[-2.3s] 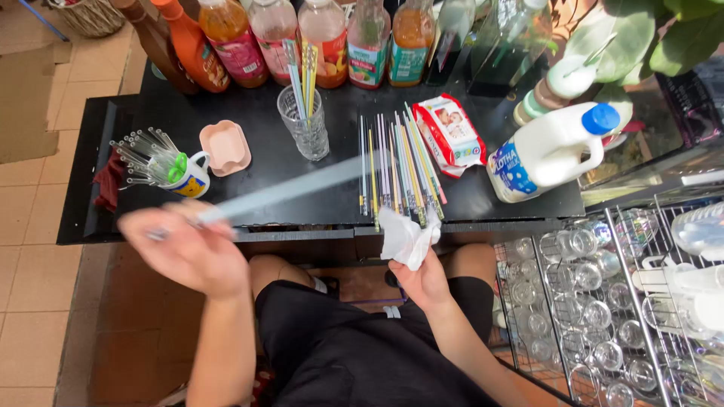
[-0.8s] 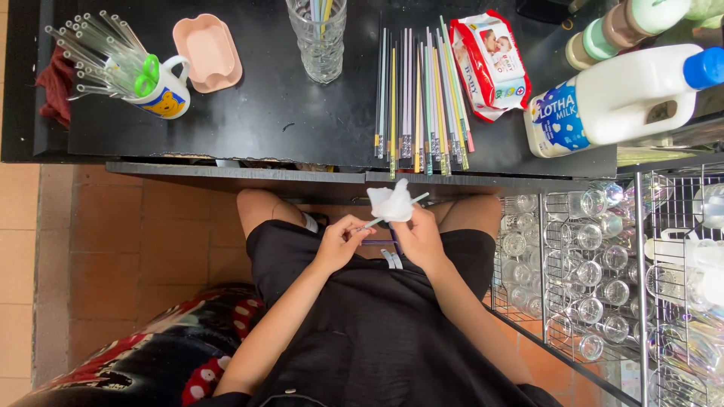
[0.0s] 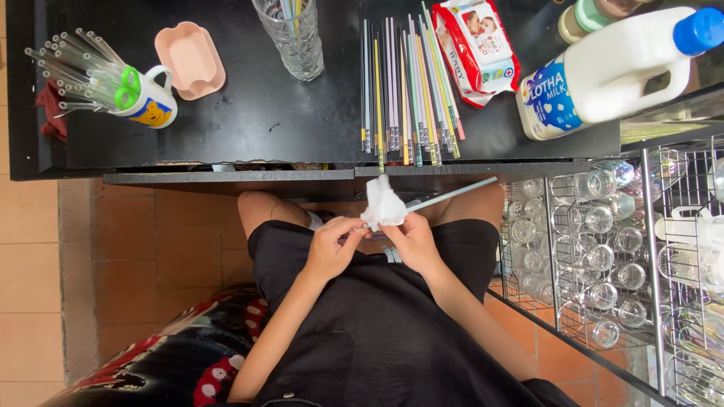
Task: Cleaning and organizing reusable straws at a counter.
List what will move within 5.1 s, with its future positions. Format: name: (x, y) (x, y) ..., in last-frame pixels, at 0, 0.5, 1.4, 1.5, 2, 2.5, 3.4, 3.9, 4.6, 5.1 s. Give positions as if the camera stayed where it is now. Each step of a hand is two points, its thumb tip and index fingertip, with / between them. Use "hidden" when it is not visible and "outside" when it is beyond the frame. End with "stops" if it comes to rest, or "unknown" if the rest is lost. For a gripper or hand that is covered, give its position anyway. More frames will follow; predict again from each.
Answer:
white wet wipe: (384, 205) (484, 178) (480, 167) (484, 171) (384, 215) (493, 183) (490, 167) (387, 203) (481, 177) (435, 185)
light blue chopstick-like straw: (430, 201) (402, 201) (401, 205) (403, 206) (442, 214) (413, 209) (414, 202) (456, 202) (408, 208) (412, 202)
left hand: (363, 230)/(366, 223) (331, 215)/(336, 198) (333, 228)/(332, 219) (335, 229)/(333, 216) (361, 234)/(357, 224) (332, 223)/(331, 217) (334, 218)/(335, 221) (373, 234)/(368, 227) (330, 224)/(329, 225) (336, 219)/(333, 208)
right hand: (388, 220)/(384, 211) (486, 187)/(480, 174) (470, 180)/(475, 167) (485, 181)/(484, 166) (382, 234)/(375, 225) (491, 191)/(491, 178) (487, 183)/(487, 172) (389, 224)/(387, 207) (475, 189)/(477, 173) (434, 197)/(435, 179)

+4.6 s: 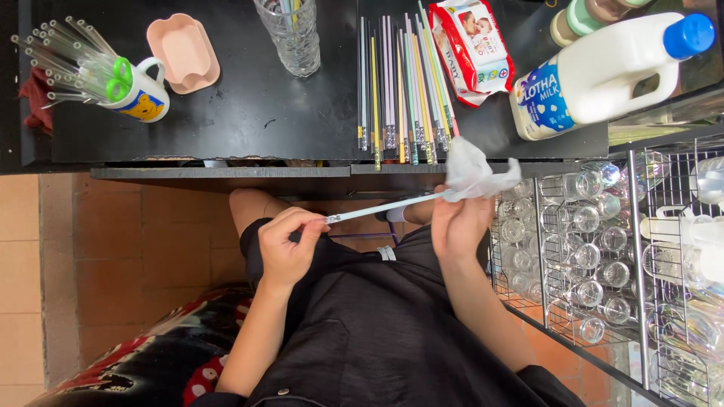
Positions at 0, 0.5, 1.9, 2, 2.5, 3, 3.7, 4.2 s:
white wet wipe: (475, 173) (429, 181) (467, 171) (465, 173) (376, 206) (525, 158) (416, 184) (403, 191)
light blue chopstick-like straw: (403, 203) (407, 198) (388, 202) (390, 198) (425, 164) (361, 153) (347, 105) (347, 105)
left hand: (325, 218)/(324, 219) (331, 213)/(327, 202) (308, 211)/(311, 206) (312, 209)/(313, 208) (357, 225)/(355, 218) (311, 213)/(315, 211) (322, 160)/(313, 133) outside
right hand: (469, 185)/(471, 169) (429, 193)/(430, 175) (462, 186)/(468, 173) (461, 186)/(456, 176) (369, 221)/(366, 212) (518, 163)/(507, 156) (403, 194)/(398, 193) (396, 208)/(389, 207)

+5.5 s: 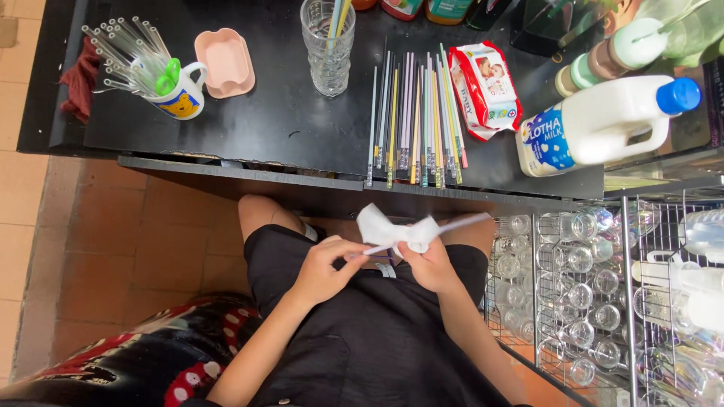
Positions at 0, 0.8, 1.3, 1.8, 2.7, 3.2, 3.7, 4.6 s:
white wet wipe: (397, 231) (400, 190) (385, 130) (352, 147) (367, 122) (355, 155) (360, 133) (361, 132)
lavender chopstick-like straw: (419, 237) (406, 199) (383, 148) (359, 155) (380, 154) (367, 152) (378, 162) (376, 160)
left hand: (361, 253)/(363, 244) (352, 186)/(349, 177) (357, 169)/(359, 163) (350, 172)/(346, 173) (353, 164)/(358, 158) (356, 165)/(352, 158) (359, 168)/(352, 162) (353, 163)/(353, 157)
right hand: (402, 245)/(398, 226) (397, 205)/(407, 191) (387, 140)/(386, 136) (359, 145)/(351, 144) (374, 149)/(372, 128) (368, 171)/(365, 162) (374, 153)/(365, 133) (367, 155)/(367, 144)

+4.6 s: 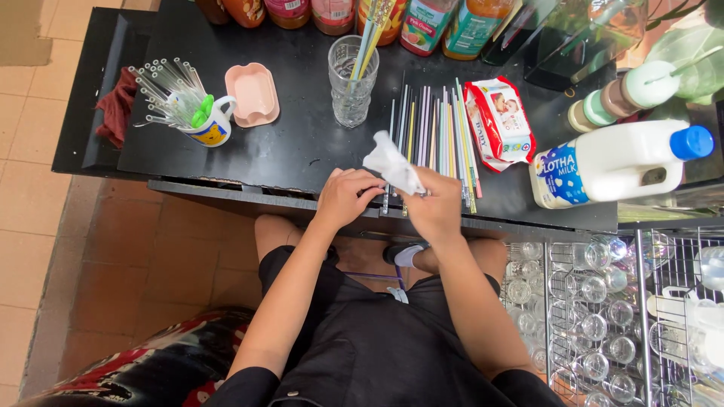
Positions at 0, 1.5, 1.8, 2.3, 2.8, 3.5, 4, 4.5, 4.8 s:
white wet wipe: (393, 164) (385, 170) (379, 178) (408, 156) (382, 174) (528, 178) (428, 226) (429, 230) (439, 231)
lavender chopstick-like straw: (404, 190) (394, 176) (388, 178) (403, 176) (400, 152) (410, 125) (378, 131) (389, 135) (389, 135)
left hand: (380, 191)/(380, 184) (386, 194)/(375, 190) (382, 193)/(378, 188) (384, 194)/(384, 187) (383, 192)/(380, 190) (381, 188)/(379, 183) (375, 184)/(374, 155) (376, 46)/(358, 13) (379, 4)/(366, 2)
right hand: (398, 186)/(398, 175) (393, 188)/(391, 180) (393, 197)/(386, 179) (414, 171)/(411, 163) (391, 187)/(386, 175) (520, 187)/(527, 178) (429, 238)/(426, 231) (436, 240)/(426, 236) (445, 242)/(434, 239)

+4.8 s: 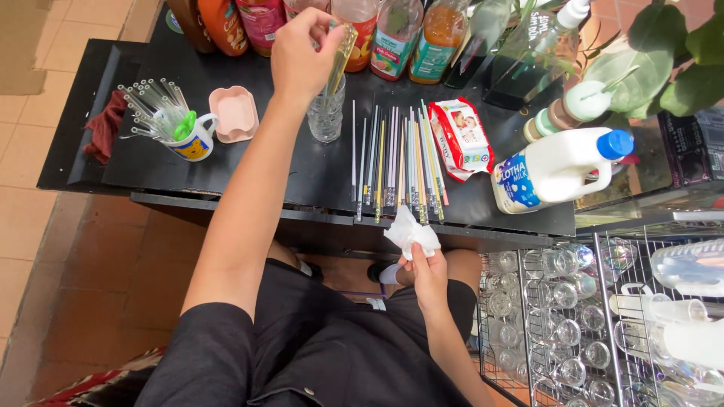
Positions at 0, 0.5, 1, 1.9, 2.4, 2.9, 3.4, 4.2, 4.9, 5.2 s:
white wet wipe: (411, 234) (396, 238) (397, 238) (359, 183) (376, 161) (382, 174) (380, 179) (372, 187) (360, 170) (351, 189)
light blue chopstick-like straw: (330, 77) (321, 127) (410, 231) (358, 183) (372, 166) (376, 174) (385, 170) (374, 182) (362, 175) (354, 180)
left hand: (341, 28)/(331, 27) (218, 120)/(225, 128) (353, 263)/(354, 253) (353, 200)/(352, 192) (357, 201)/(358, 192) (357, 201)/(358, 193) (357, 201)/(357, 193) (356, 203)/(354, 195) (356, 198)/(354, 191) (356, 201)/(356, 188)
right hand: (416, 244)/(406, 242) (416, 245)/(393, 239) (404, 238)/(394, 229) (329, 177)/(354, 195) (341, 155)/(365, 175) (347, 164)/(371, 188) (350, 170)/(372, 191) (342, 181)/(365, 199) (363, 171)/(355, 160) (362, 195)/(356, 178)

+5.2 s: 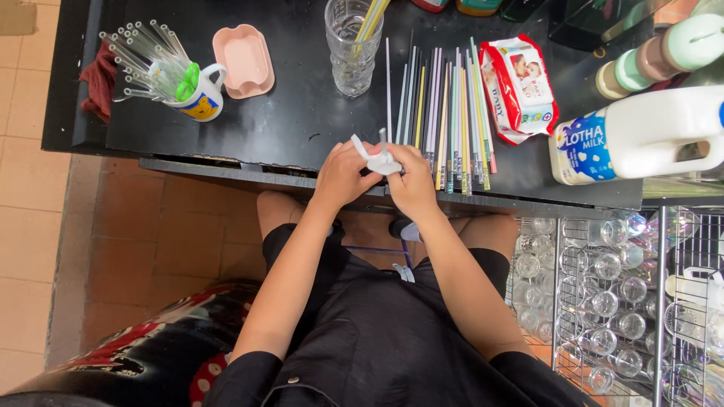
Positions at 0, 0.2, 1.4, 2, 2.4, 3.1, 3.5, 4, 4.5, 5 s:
white wet wipe: (378, 158) (377, 165) (393, 141) (435, 134) (378, 154) (386, 149) (395, 146) (474, 186) (424, 209) (417, 215)
light blue chopstick-like straw: (381, 147) (379, 164) (406, 132) (415, 146) (379, 139) (395, 134) (406, 132) (379, 93) (403, 116) (379, 75)
left hand: (383, 171)/(384, 156) (386, 171)/(386, 155) (383, 166)/(378, 158) (382, 168)/(379, 161) (382, 168)/(374, 158) (381, 167)/(378, 159) (382, 165)/(378, 159) (381, 162)/(374, 160) (376, 160)/(365, 167) (333, 124)/(341, 145)
right hand: (391, 165)/(384, 146) (388, 168)/(382, 154) (394, 150)/(396, 131) (426, 143)/(437, 122) (387, 161)/(387, 147) (387, 153)/(390, 141) (393, 152)/(395, 137) (466, 192)/(482, 181) (421, 215)/(423, 200) (415, 219)/(415, 207)

